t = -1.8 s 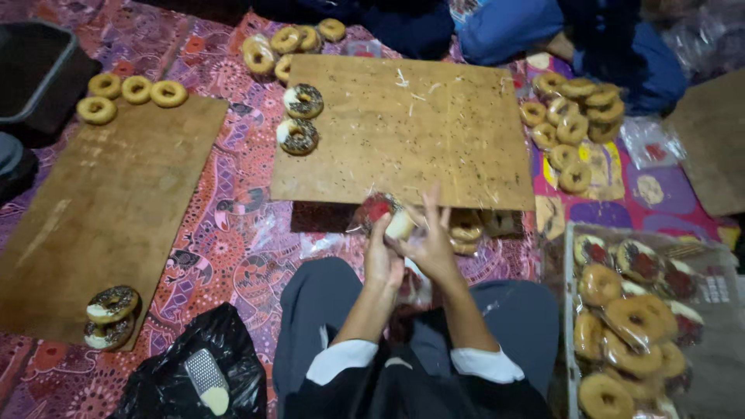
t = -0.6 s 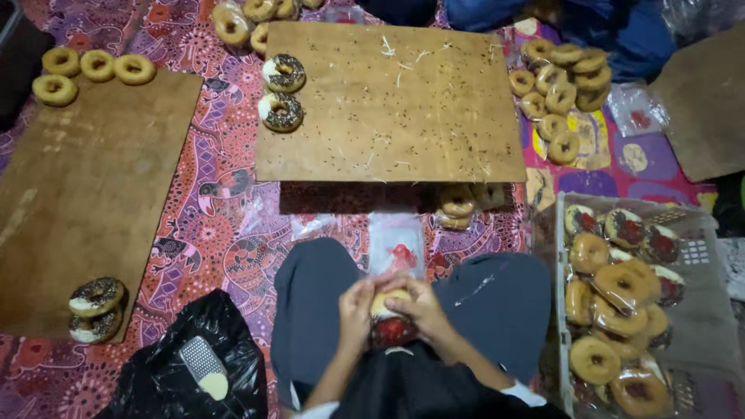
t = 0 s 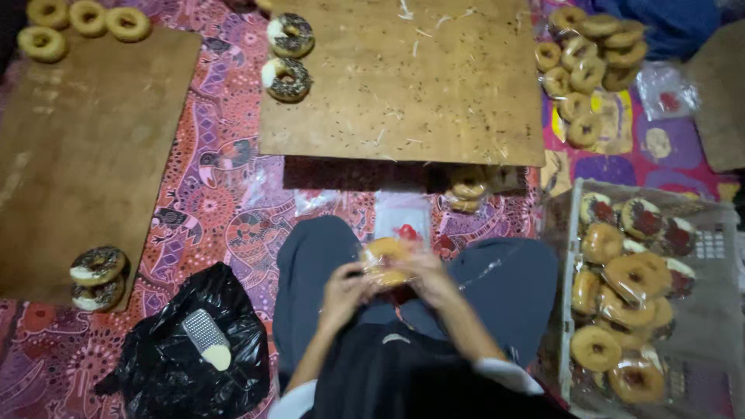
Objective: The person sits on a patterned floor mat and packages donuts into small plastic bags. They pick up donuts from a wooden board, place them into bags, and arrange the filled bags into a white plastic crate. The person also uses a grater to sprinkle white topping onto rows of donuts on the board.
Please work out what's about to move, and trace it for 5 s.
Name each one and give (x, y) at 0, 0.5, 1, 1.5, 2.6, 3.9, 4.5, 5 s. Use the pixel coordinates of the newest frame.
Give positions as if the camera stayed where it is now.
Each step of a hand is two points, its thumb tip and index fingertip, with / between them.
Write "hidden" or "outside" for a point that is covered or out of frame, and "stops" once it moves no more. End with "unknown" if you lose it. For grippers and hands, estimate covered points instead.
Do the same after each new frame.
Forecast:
bagged chocolate and cream donut: (388, 262) (618, 323) stops
chocolate sprinkle and cream donut: (285, 79) (285, 79) (285, 79) (285, 79) (343, 194) (516, 338) (557, 329) (563, 391)
small clear plastic bag with red logo: hidden hidden (388, 236) (265, 214) (317, 185) (508, 337) (546, 329) (545, 389)
left hand: (364, 279)/(358, 263) (390, 255)/(378, 216) (392, 256)/(382, 215) (253, 215)/(267, 207) (319, 188)/(320, 182) (510, 333)/(526, 324) (518, 327)/(515, 324) (505, 353)/(508, 357)
right hand: (414, 256)/(419, 241) (419, 231)/(417, 220) (383, 233)/(391, 224) (293, 171)/(311, 130) (345, 219)/(390, 155) (499, 337)/(491, 306) (554, 346)/(553, 344) (548, 393)/(568, 370)

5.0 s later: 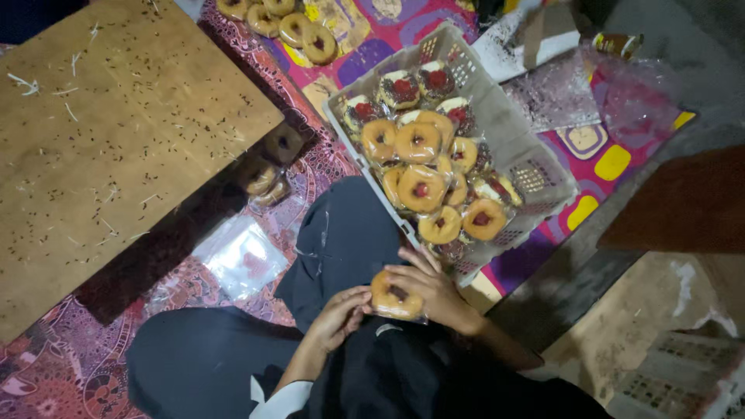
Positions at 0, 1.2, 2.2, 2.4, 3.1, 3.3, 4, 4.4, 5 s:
bagged chocolate and cream donut: (421, 189) (421, 189) (421, 189) (421, 189) (445, 182) (421, 213) (353, 252) (267, 280) (255, 272)
chocolate sprinkle and cream donut: (397, 294) (257, 212) hidden hidden (256, 300) stops
small clear plastic bag with red logo: (397, 297) (259, 212) hidden hidden (257, 299) stops
bagged golden donut: (380, 140) (380, 140) (250, 168) (233, 204) (246, 217) stops
bagged golden donut: (417, 142) (412, 145) (276, 218) (275, 226) (286, 231) stops
bagged golden donut: (396, 185) (396, 185) (396, 185) (396, 185) (396, 185) (399, 189) (197, 278) stops
bagged golden donut: (440, 225) (440, 225) (440, 225) (440, 225) (440, 225) (440, 225) (440, 225) (458, 239) (398, 267)
left hand: (360, 292)/(371, 287) (265, 218)/(245, 214) (263, 180)/(241, 158) (235, 212)/(215, 196) (334, 210)/(324, 191) (374, 242)/(346, 198) (322, 269)/(292, 246) (264, 278)/(258, 270) (340, 302)/(309, 251)
right hand: (402, 296)/(397, 269) (417, 141)/(438, 159) (284, 226)/(281, 201) (278, 233)/(279, 198) (438, 184)/(451, 151) (419, 213)/(419, 178) (382, 248)/(384, 226) (458, 246)/(468, 216) (411, 279)/(407, 247)

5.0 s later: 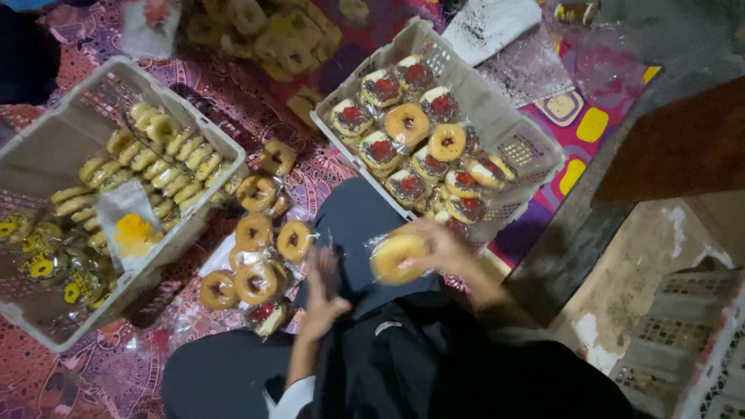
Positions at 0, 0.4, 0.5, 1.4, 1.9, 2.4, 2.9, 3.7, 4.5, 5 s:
bagged golden donut: (398, 258) (255, 255) (227, 248) (223, 282) stops
bagged donut with red logo: (467, 206) (467, 206) (467, 206) (467, 206) (450, 211) (430, 182) stops
bagged chocolate and cream donut: (487, 171) (471, 157) (468, 158) (286, 279) (231, 316) (234, 310) (229, 306) (246, 289) (251, 294) (246, 317)
bagged donut with red logo: (447, 142) (447, 142) (447, 142) (447, 142) (447, 142) (432, 147) (400, 81) stops
bagged donut with red logo: (407, 123) (407, 123) (407, 123) (407, 123) (407, 123) (407, 123) (391, 114) (340, 87) stops
left hand: (345, 300)/(307, 255) (262, 264)/(245, 253) (236, 256)/(214, 253) (284, 287)/(271, 266) (220, 328)/(210, 318) (221, 319)/(213, 313) (205, 307)/(207, 301) (237, 284)/(231, 275) (246, 293)/(225, 288) (282, 249)/(279, 232)
right hand: (411, 267)/(403, 236) (460, 164)/(462, 144) (459, 163)/(465, 142) (449, 189)/(458, 154) (444, 223)/(454, 191) (422, 154)/(448, 130) (405, 113)/(412, 107) (328, 181)/(327, 165) (391, 184)/(388, 178) (373, 205)/(376, 184)

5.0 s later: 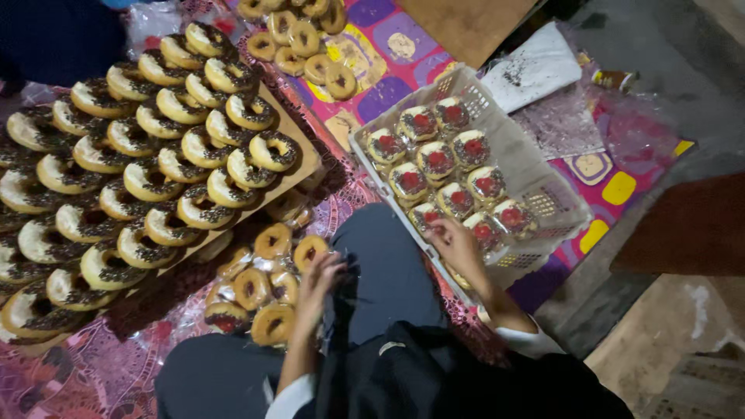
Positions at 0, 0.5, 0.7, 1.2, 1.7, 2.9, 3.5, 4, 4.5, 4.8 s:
white plastic crate of bagged donuts: (469, 186) (485, 184) (500, 174) (561, 118) (383, 249) stops
left hand: (329, 268)/(326, 251) (429, 200)/(429, 187) (448, 193)/(447, 184) (420, 259)/(433, 250) (272, 328)/(280, 303) (177, 376)/(181, 366) (171, 374)/(183, 370) (184, 367)/(190, 358) (170, 370)/(180, 366) (154, 380)/(176, 388)
right hand: (418, 241)/(423, 221) (442, 233)/(438, 224) (462, 216)/(461, 213) (492, 174)/(503, 176) (459, 150)/(472, 139) (291, 235)/(284, 225) (350, 196)/(343, 196) (346, 196)/(337, 196) stops

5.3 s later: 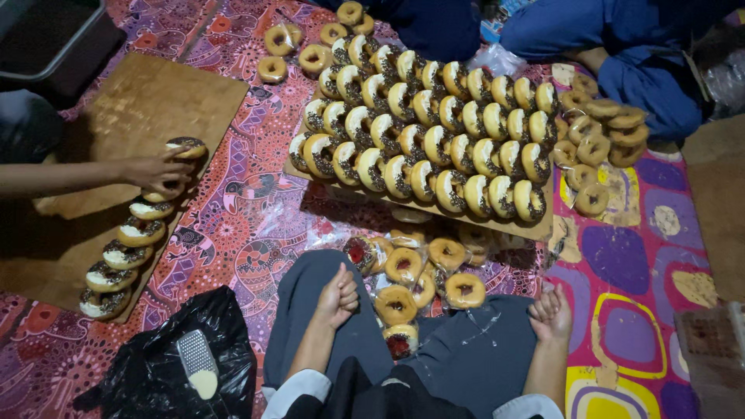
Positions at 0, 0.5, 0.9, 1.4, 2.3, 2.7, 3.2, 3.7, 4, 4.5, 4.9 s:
left hand: (338, 264)/(339, 286) (334, 261)/(357, 256) (340, 262)/(359, 257) (344, 265)/(360, 260) (340, 258)/(339, 282) (347, 260)/(341, 281) (350, 261)/(343, 282) (350, 257)/(351, 274) (348, 261)/(361, 268) (352, 258)/(346, 279) (350, 260)/(344, 281)
right hand: (566, 278)/(561, 306) (568, 286)/(552, 268) (569, 281)/(550, 269) (568, 281)/(549, 269) stops

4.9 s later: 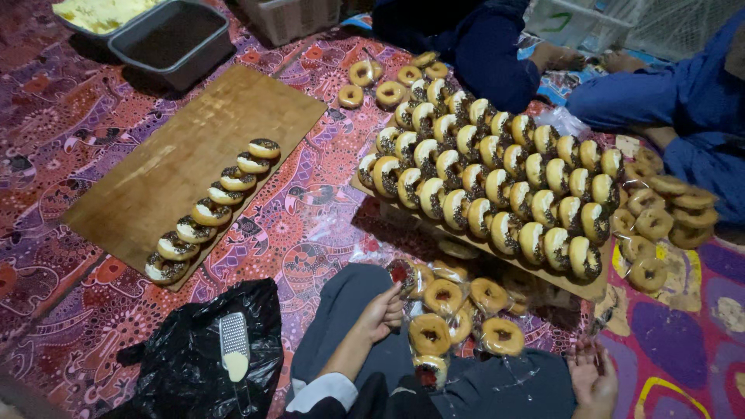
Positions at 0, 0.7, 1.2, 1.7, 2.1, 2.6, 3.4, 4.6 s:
right hand: (609, 342)/(598, 331) (606, 339)/(595, 330) (607, 338)/(595, 329) (605, 343)/(593, 333) (605, 342)/(593, 332) (603, 341)/(592, 331) (601, 342)/(593, 332) (612, 321)/(598, 315)

